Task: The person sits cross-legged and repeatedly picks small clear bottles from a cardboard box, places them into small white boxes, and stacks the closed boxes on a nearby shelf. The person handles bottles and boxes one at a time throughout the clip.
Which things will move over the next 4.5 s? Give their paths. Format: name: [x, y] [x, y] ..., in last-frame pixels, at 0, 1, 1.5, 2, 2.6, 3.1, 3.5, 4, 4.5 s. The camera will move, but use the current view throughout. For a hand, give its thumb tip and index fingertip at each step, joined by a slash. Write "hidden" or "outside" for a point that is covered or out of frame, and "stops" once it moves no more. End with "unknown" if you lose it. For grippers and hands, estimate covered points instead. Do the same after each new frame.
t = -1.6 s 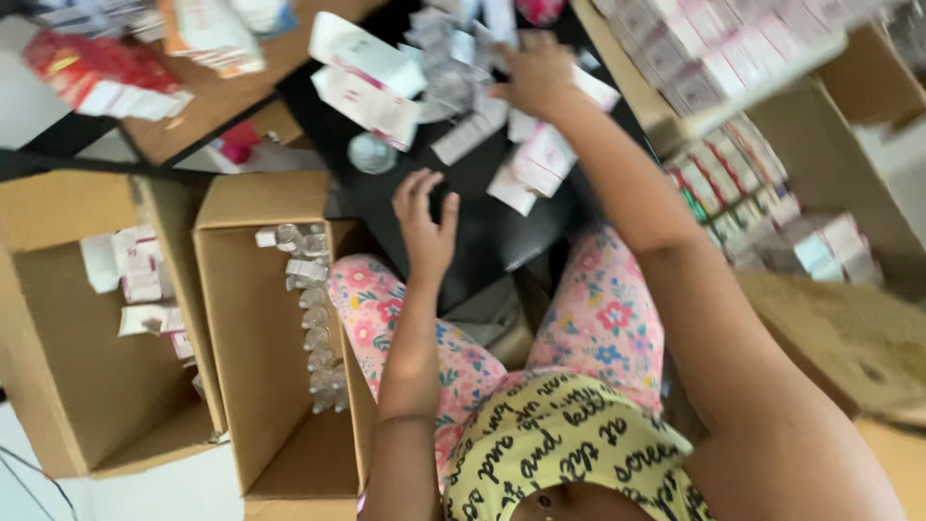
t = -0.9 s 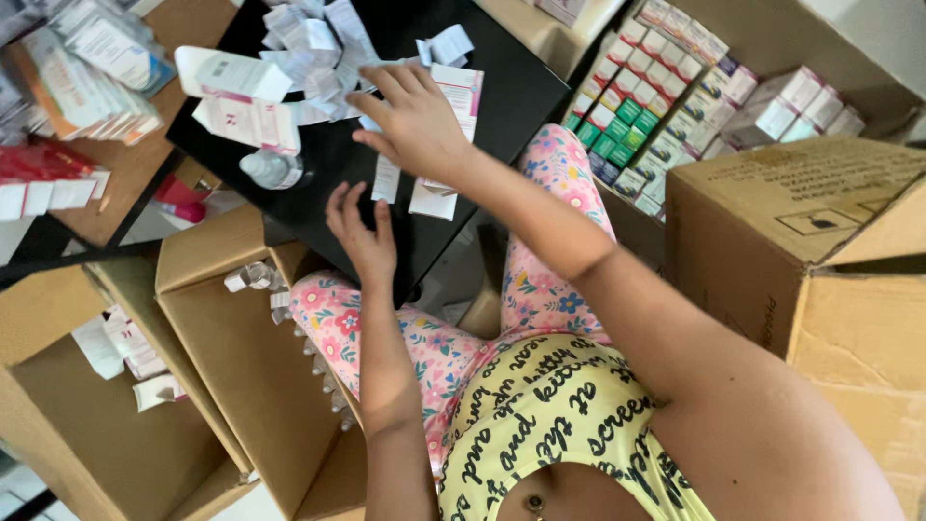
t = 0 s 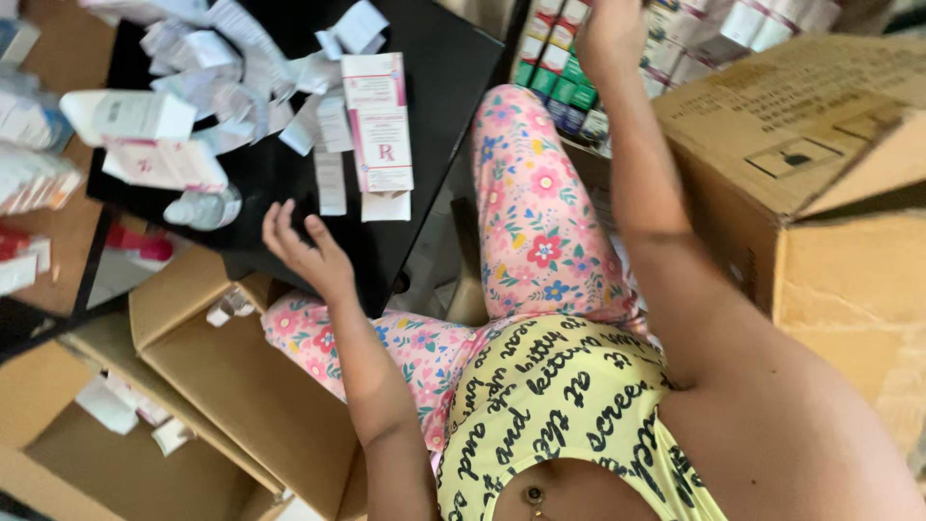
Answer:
large printed cardboard box: [810, 195] [801, 194] [807, 203] [807, 226] [808, 216] [807, 223] [815, 218] [807, 228] [741, 235]
left hand: [309, 214]/[288, 203] [296, 212]/[283, 202] [296, 213]/[284, 203] [296, 214]/[283, 203] [294, 212]/[282, 202] [294, 209]/[282, 199] [288, 203]/[279, 194] [282, 194]/[271, 188] [305, 185]/[290, 178]
right hand: [591, 53]/[605, 41] [635, 162]/[643, 127] [638, 169]/[654, 144] [600, 170]/[615, 157] [585, 145]/[596, 140] [588, 130]/[596, 128] [612, 128]/[623, 113] [600, 154]/[611, 113] [559, 94]/[589, 88]

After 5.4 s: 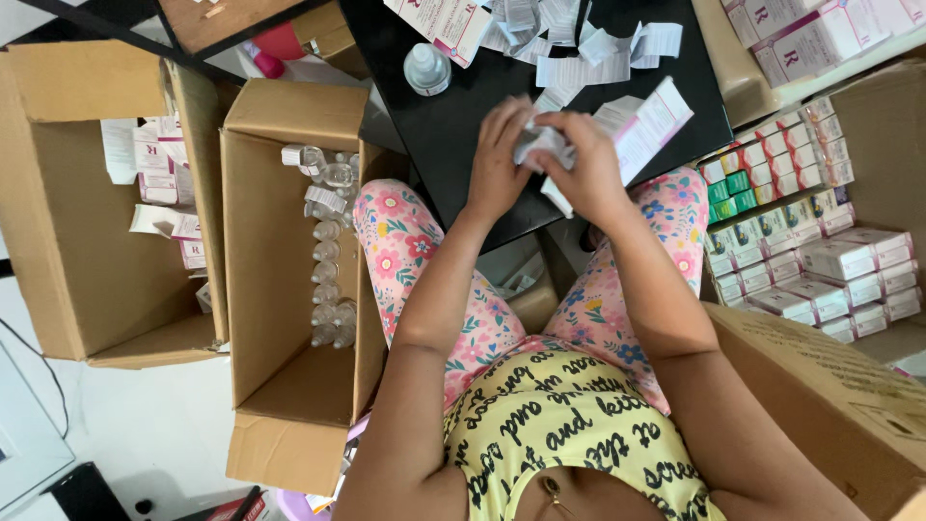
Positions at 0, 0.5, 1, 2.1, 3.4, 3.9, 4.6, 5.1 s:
white and pink medicine box: [641, 133] [611, 130] [600, 114] [602, 120] [602, 120] [602, 120] [589, 137] [550, 176]
folded paper leaflet: [541, 142] [467, 125] [482, 129] [508, 138] stops
left hand: [534, 143]/[528, 112] [469, 120]/[466, 113] [481, 135]/[469, 113] [520, 130]/[477, 91] [512, 121]/[476, 91] [497, 151]/[490, 117] [540, 214]/[485, 136] [543, 228]/[526, 184]
right hand: [545, 152]/[553, 120] [632, 124]/[678, 88] [592, 138]/[646, 96] outside outside [626, 119]/[683, 76] [591, 174]/[587, 134] [545, 216]/[559, 167]

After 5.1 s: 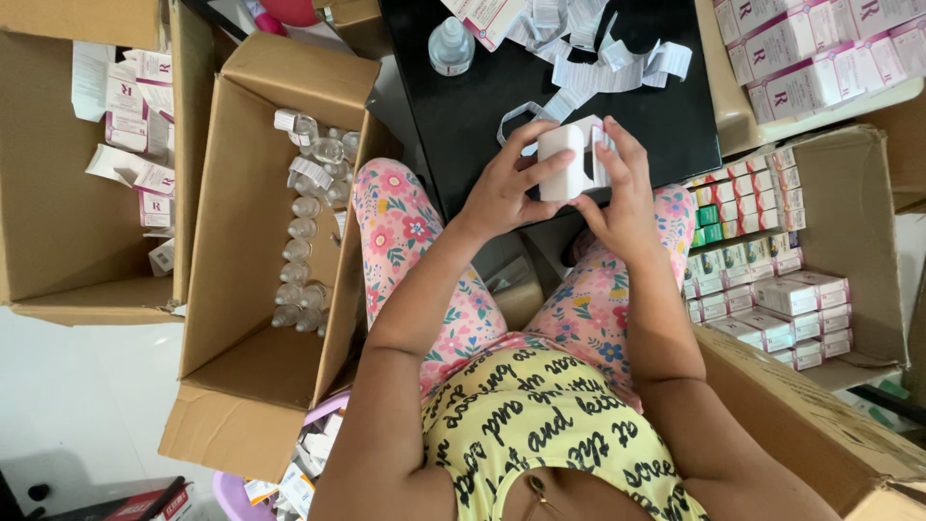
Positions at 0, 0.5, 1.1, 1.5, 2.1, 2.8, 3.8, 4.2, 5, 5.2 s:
white and pink medicine box: [574, 159] [567, 162] [585, 126] [606, 127] [438, 122] [497, 91] stops
small clear bottle: [451, 46] [451, 46] [451, 46] [451, 46] [451, 46] [451, 46] [489, 188] [500, 184] [503, 175] [511, 164]
folded paper leaflet: [521, 119] [521, 119] [521, 119] [521, 119] [523, 134] [619, 112] [545, 136] [524, 132] [519, 183] [514, 178]
left hand: [566, 206]/[567, 154] [566, 209]/[563, 149] [564, 183]/[538, 125] [549, 210]/[510, 129] [465, 144]/[416, 112] [479, 85]/[431, 58] [495, 211]/[481, 165] [508, 209]/[483, 158] [514, 198]/[475, 150] [504, 186]/[474, 144]
right hand: [569, 195]/[598, 143] [566, 200]/[578, 163] [581, 185]/[636, 162] [570, 158]/[652, 122] [507, 167]/[518, 150] [607, 125]/[619, 132] [530, 166]/[545, 153] [541, 164]/[534, 145] [502, 209]/[521, 152] [507, 188]/[530, 144]

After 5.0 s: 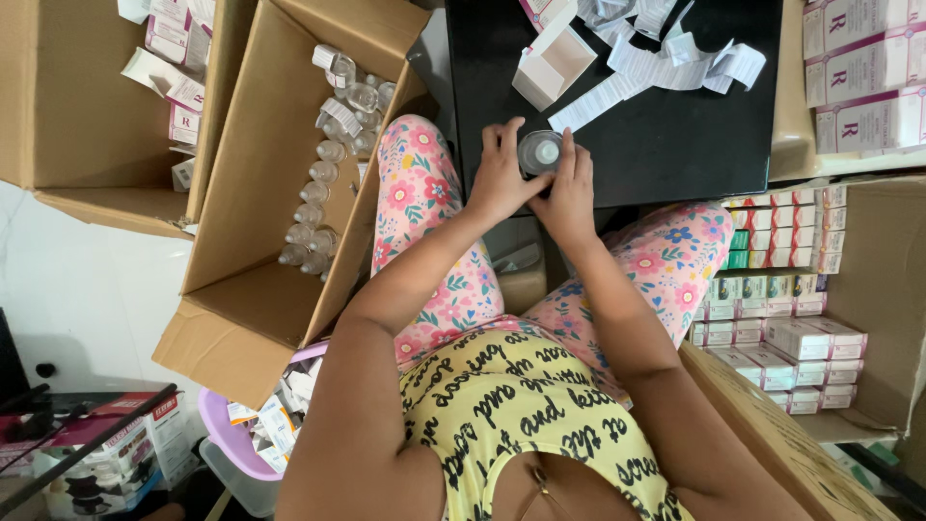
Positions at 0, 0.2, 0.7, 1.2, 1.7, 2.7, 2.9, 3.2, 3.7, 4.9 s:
white and pink medicine box: [554, 64] [554, 64] [558, 60] [558, 79] [561, 82] [575, 78] stops
small clear bottle: [541, 152] [552, 141] [606, 116] [577, 85] [567, 89] [551, 83] [552, 83] [550, 87] hidden hidden
folded paper leaflet: [556, 164] [552, 157] [587, 127] hidden hidden hidden hidden hidden hidden hidden
left hand: [549, 177]/[519, 119] [542, 161]/[520, 111] [558, 102]/[536, 44] [555, 127]/[543, 77] [558, 133]/[545, 88] [560, 116]/[533, 69] [560, 117]/[534, 74] [558, 115]/[532, 72] [560, 116]/[531, 70] [557, 111]/[564, 81]
right hand: [534, 186]/[567, 129] [543, 166]/[578, 122] [596, 145]/[604, 104] [583, 113]/[606, 54] [559, 120]/[592, 60] [575, 97]/[581, 73] [578, 105]/[581, 71] [578, 101]/[576, 66] [563, 128]/[555, 98] [592, 90]/[608, 77]

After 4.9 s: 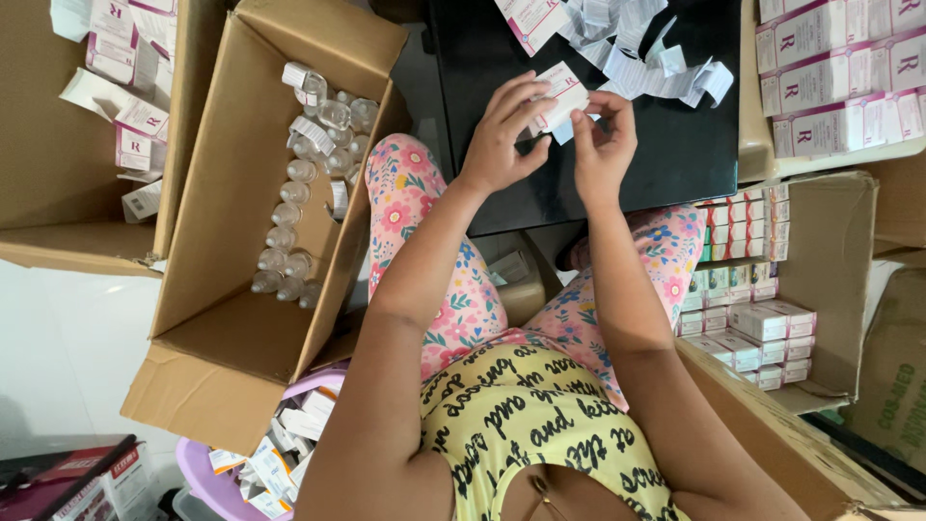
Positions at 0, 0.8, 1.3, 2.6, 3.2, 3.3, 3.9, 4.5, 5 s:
white and pink medicine box: [554, 101] [567, 124] [911, 68] hidden hidden hidden hidden hidden hidden
curled paper leaflet: hidden hidden hidden hidden [278, 129] [280, 126] [282, 79] outside [544, 3]
left hand: [545, 134]/[552, 105] [558, 145]/[563, 113] [554, 131]/[520, 59] [442, 67]/[426, 43] [305, 140]/[281, 151] [307, 126]/[265, 132] [303, 133]/[292, 125] [296, 103]/[283, 91] [297, 96]/[292, 94]
right hand: [575, 112]/[591, 100] [577, 150]/[602, 103] [897, 31]/outside [463, 86]/[476, 60] [278, 83]/[279, 72] [274, 84]/[273, 74] [259, 100]/[257, 73] [549, 14]/outside [511, 58]/[527, 25]

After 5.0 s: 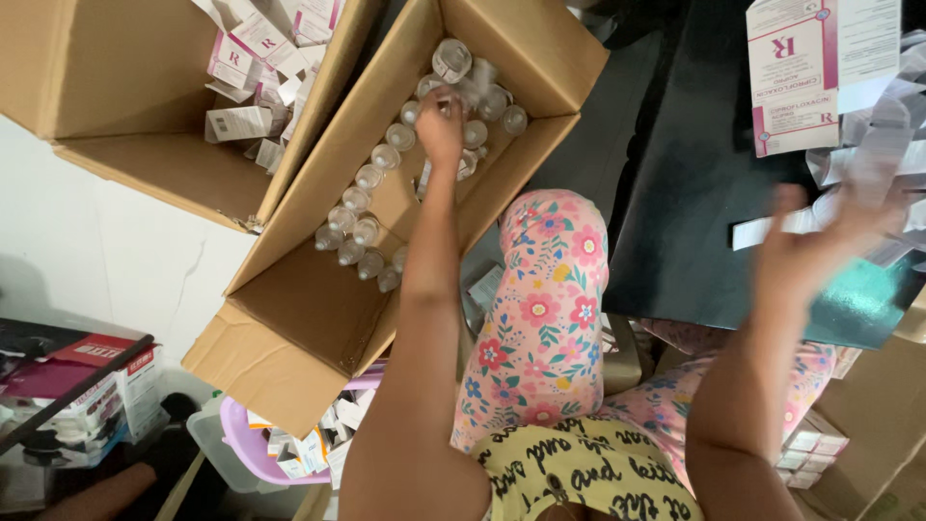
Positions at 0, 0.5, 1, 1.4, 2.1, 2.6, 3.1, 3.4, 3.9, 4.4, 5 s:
small clear bottle: [451, 59] [451, 59] [451, 59] [449, 62] [490, 95] [526, 89] [604, 110] [716, 188] [738, 217] [738, 217] [720, 266]
small clear bottle: hidden hidden hidden hidden [419, 93] [461, 111] [499, 121] [640, 175] [680, 155] [716, 170] [716, 170]
curled paper leaflet: [472, 80] [732, 215] hidden hidden hidden hidden hidden hidden hidden hidden hidden
left hand: [454, 95]/[448, 90] [490, 220]/[482, 202] [460, 99]/[440, 72] [454, 98]/[461, 66] [447, 126]/[465, 81] [478, 123]/[474, 86] [475, 144]/[478, 103] [593, 167]/[642, 135] [654, 141]/[667, 124] [670, 183]/[695, 131] [686, 275]/[720, 245]
right hand: [773, 197]/[817, 174] [718, 214]/[714, 224] [561, 140]/[574, 113] [542, 116]/[551, 102] [547, 103]/[539, 86] [574, 107]/[567, 91] [609, 126]/[631, 107] [712, 192]/[748, 177] [750, 273]/[796, 258] [786, 245]/[832, 238] [834, 314]/[849, 304]

